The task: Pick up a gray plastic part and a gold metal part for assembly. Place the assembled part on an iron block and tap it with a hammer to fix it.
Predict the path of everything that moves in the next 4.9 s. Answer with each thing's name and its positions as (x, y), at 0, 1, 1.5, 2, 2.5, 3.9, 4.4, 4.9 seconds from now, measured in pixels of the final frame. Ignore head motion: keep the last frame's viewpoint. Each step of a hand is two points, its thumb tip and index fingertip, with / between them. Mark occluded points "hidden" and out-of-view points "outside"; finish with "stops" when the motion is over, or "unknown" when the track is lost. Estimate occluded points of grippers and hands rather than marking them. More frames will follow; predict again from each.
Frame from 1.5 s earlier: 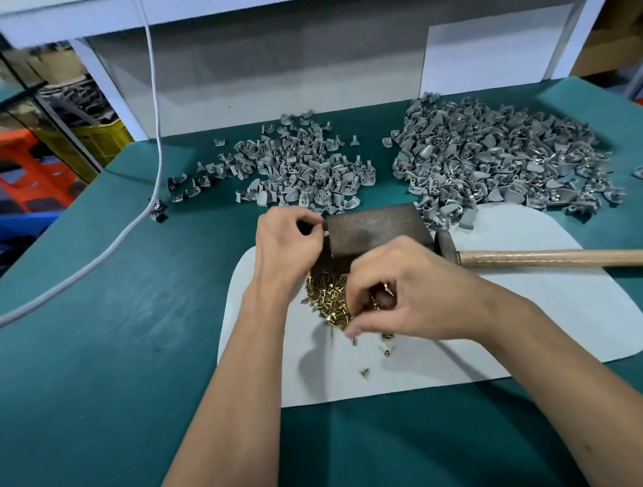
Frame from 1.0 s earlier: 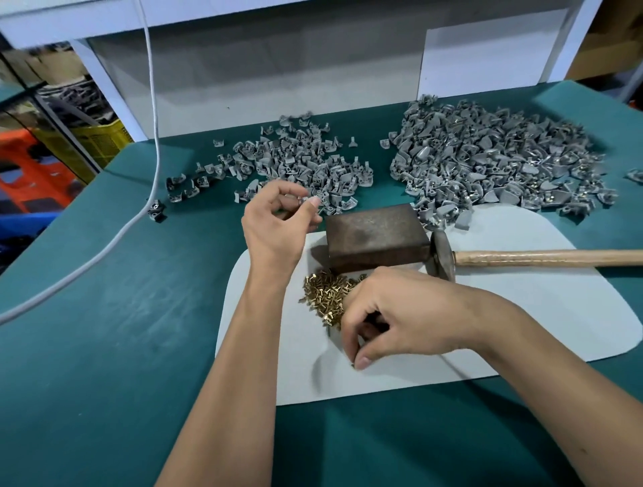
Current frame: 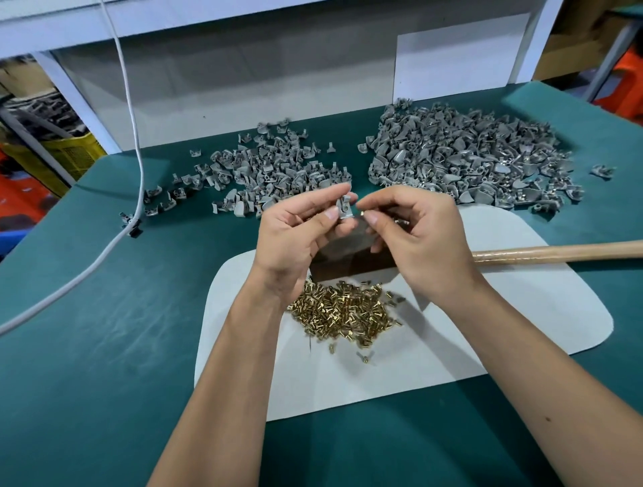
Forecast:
wooden-handled hammer: (512, 256) (512, 256) (512, 256) (512, 256) (512, 256) (512, 256) (513, 256) (521, 246)
small gray plastic part: (344, 207) (364, 210) (361, 210) (369, 212) (367, 206) (369, 216) (351, 219) (353, 232)
small gold rivet: (363, 213) (371, 214) (365, 213) hidden hidden (375, 214) (355, 218) (354, 229)
left hand: (334, 217)/(344, 192) (368, 228)/(361, 204) (358, 215)/(355, 198) (359, 227)/(362, 194) (364, 218)/(370, 206) (369, 231)/(368, 214) (348, 218)/(351, 214) (347, 238)/(341, 229)
right hand: (369, 215)/(358, 205) (377, 214)/(382, 202) (374, 209)/(376, 200) (383, 207)/(388, 194) (378, 203)/(373, 203) (390, 199)/(380, 218) (439, 259)/(432, 251) (432, 223)/(434, 235)

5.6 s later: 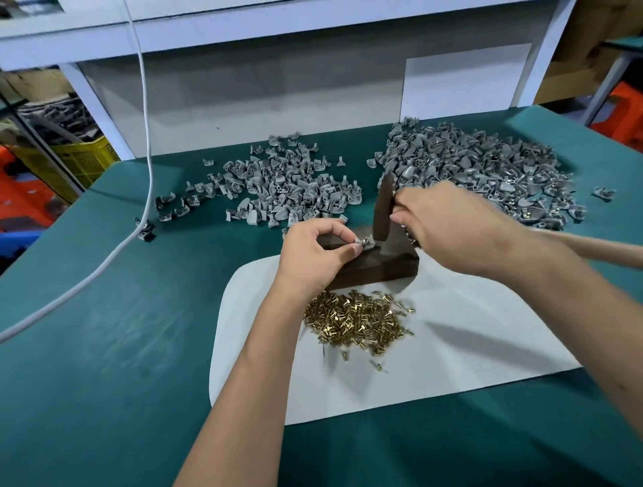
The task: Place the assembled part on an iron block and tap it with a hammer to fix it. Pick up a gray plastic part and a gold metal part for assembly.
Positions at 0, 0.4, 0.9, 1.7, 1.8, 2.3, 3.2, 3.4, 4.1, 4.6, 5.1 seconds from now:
wooden-handled hammer: (507, 233) (512, 237) (497, 261) (506, 236) (499, 263) (546, 245) (511, 274) stops
small gray plastic part: (367, 242) (367, 242) (364, 244) (366, 241) (365, 243) (368, 241) (384, 218) hidden hidden hidden hidden
small gray plastic part: hidden hidden hidden hidden hidden hidden hidden (287, 237) (279, 226) (282, 214) (313, 202)
small gold rivet: hidden hidden hidden hidden hidden hidden hidden hidden hidden (325, 342) (355, 250)
left hand: (358, 249)/(357, 245) (358, 247)/(355, 244) (355, 249)/(354, 246) (358, 247)/(356, 246) (356, 248)/(356, 247) (356, 241)/(359, 241) (295, 229)/(312, 222) (272, 249)/(286, 224) (282, 231)/(284, 210) (296, 213)/(284, 202) (325, 211)/(310, 196)
right hand: (391, 207)/(400, 217) (403, 189)/(413, 198) (387, 217)/(400, 225) (393, 184)/(403, 191) (383, 213)/(394, 218) (436, 249)/(443, 245) (375, 219)/(389, 225) (391, 207)/(417, 219) (337, 344)/(334, 336) (324, 342)/(329, 338) (359, 254)/(361, 246)

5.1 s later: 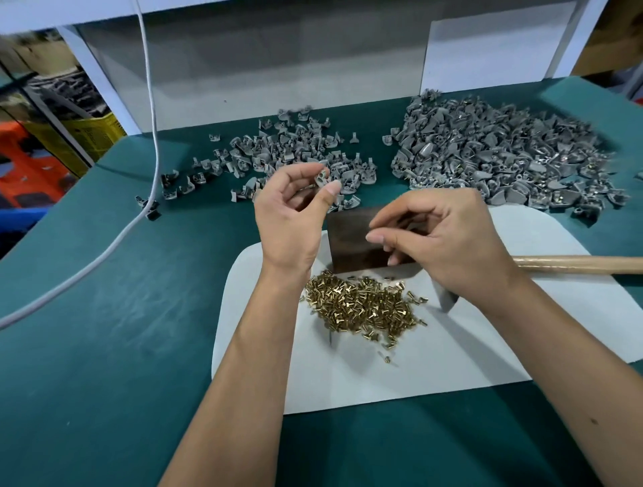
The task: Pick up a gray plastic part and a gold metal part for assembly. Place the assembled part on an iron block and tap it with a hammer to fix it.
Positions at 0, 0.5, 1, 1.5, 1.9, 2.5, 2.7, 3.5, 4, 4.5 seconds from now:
wooden-handled hammer: (535, 264) (535, 264) (535, 264) (535, 264) (535, 264) (535, 264) (535, 264) (561, 264) (557, 236) (538, 241)
small gray plastic part: (323, 180) (372, 202) (381, 215) (379, 211) (383, 207) (394, 205) (395, 206) (383, 226) stops
small gold rivet: (369, 233) (387, 209) (386, 219) (385, 215) hidden hidden hidden (384, 224) stops
left hand: (337, 189)/(320, 174) (381, 223)/(367, 194) (393, 235)/(376, 212) (390, 233)/(373, 209) (389, 221)/(375, 201) (396, 226)/(387, 208) (398, 228)/(389, 210) (374, 222)/(378, 213) (375, 226)/(373, 222) (376, 226)/(373, 223)
right hand: (372, 237)/(375, 229) (396, 208)/(388, 189) (392, 219)/(402, 207) (393, 216)/(398, 210) (398, 209)/(395, 206) (408, 206)/(406, 206) (410, 207)/(408, 208) (469, 272)/(477, 259) (434, 202)/(445, 214) (409, 195)/(420, 206)

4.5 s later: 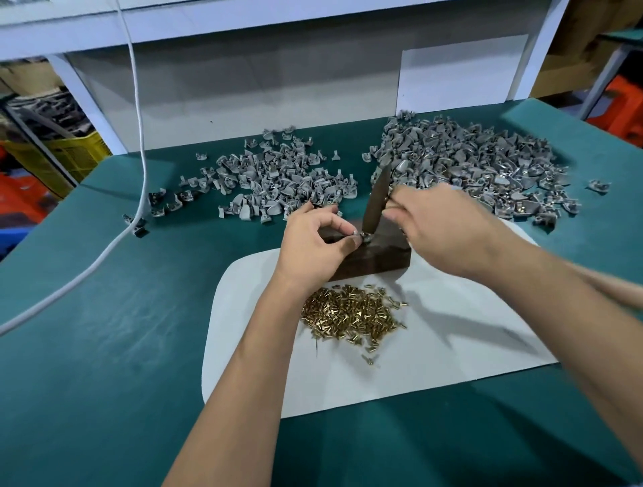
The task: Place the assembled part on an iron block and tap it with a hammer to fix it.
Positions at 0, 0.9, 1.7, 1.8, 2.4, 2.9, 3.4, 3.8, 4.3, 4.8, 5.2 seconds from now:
wooden-handled hammer: (497, 246) (496, 242) (501, 234) (500, 234) (492, 249) (488, 243) (502, 238) (525, 232) (525, 265) stops
left hand: (357, 238)/(354, 234) (355, 238)/(354, 234) (352, 239)/(353, 234) (351, 235)/(354, 232) (350, 228)/(355, 229) (349, 233)/(352, 232) (349, 236)/(350, 234) (350, 233)/(353, 230) (349, 230)/(353, 232) (350, 226)/(353, 226) (355, 230)/(356, 230)
right hand: (384, 208)/(395, 218) (389, 193)/(393, 196) (381, 200)/(389, 206) (390, 191)/(396, 198) (390, 199)/(404, 218) (387, 192)/(397, 211) (394, 183)/(397, 194) (429, 244)/(438, 241) (392, 229)/(385, 214) (362, 234)/(354, 217) (363, 243)/(364, 231)

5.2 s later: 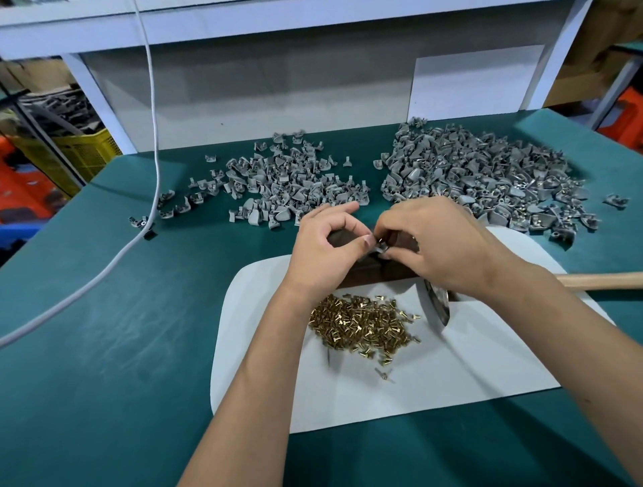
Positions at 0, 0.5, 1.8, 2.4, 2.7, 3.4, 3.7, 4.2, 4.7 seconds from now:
wooden-handled hammer: (543, 283) (542, 273) (513, 249) (510, 262) (520, 250) (504, 246) (529, 258) (541, 281) (541, 281)
small gray plastic part: (381, 247) (368, 247) (367, 247) (367, 250) (368, 246) (365, 243) (367, 243) (372, 243) (420, 214)
small gold rivet: (381, 244) hidden (368, 246) (369, 245) (370, 245) (366, 241) (369, 241) (373, 241) hidden
left hand: (369, 240)/(370, 240) (363, 239)/(368, 238) (358, 243)/(365, 238) (361, 243)/(365, 237) (363, 242)/(368, 235) (354, 247)/(356, 242) (356, 244)/(360, 243) (360, 243)/(366, 245) (371, 248)/(372, 237)
right hand: (378, 254)/(379, 242) (466, 284)/(471, 283) (391, 208)/(400, 216) (390, 220)/(397, 224) (407, 202)/(414, 212) (391, 196)/(398, 203) (410, 226)/(419, 232) (438, 256)/(439, 251) (416, 217)/(418, 204)

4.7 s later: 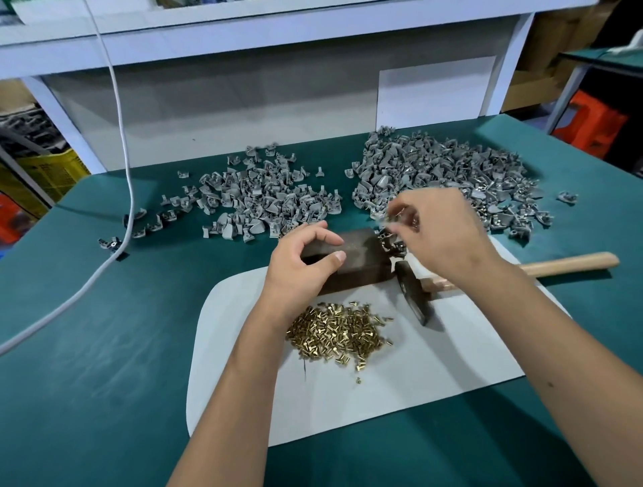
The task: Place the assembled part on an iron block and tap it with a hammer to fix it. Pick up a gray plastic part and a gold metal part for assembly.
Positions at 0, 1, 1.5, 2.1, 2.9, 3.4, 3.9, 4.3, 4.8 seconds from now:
small gray plastic part: hidden (316, 231) (280, 218) (282, 228) (338, 231) (341, 234) (341, 235) (344, 240) (348, 243)
small gold rivet: hidden (366, 378) (366, 378) (362, 382) (345, 226) (348, 231) (348, 236) (350, 241) (353, 243)
left hand: (342, 256)/(342, 246) (265, 236)/(272, 231) (287, 225)/(279, 210) (277, 234)/(275, 221) (342, 250)/(334, 223) (343, 251)/(336, 226) (344, 254)/(337, 229) (348, 259)/(342, 237) (352, 261)/(346, 237)
right hand: (383, 224)/(384, 211) (320, 235)/(311, 224) (287, 215)/(282, 221) (361, 381)/(354, 381) (350, 226)/(346, 223) (354, 231)/(349, 229) (355, 234)/(348, 231) (358, 240)/(355, 239) (360, 242)/(355, 241)

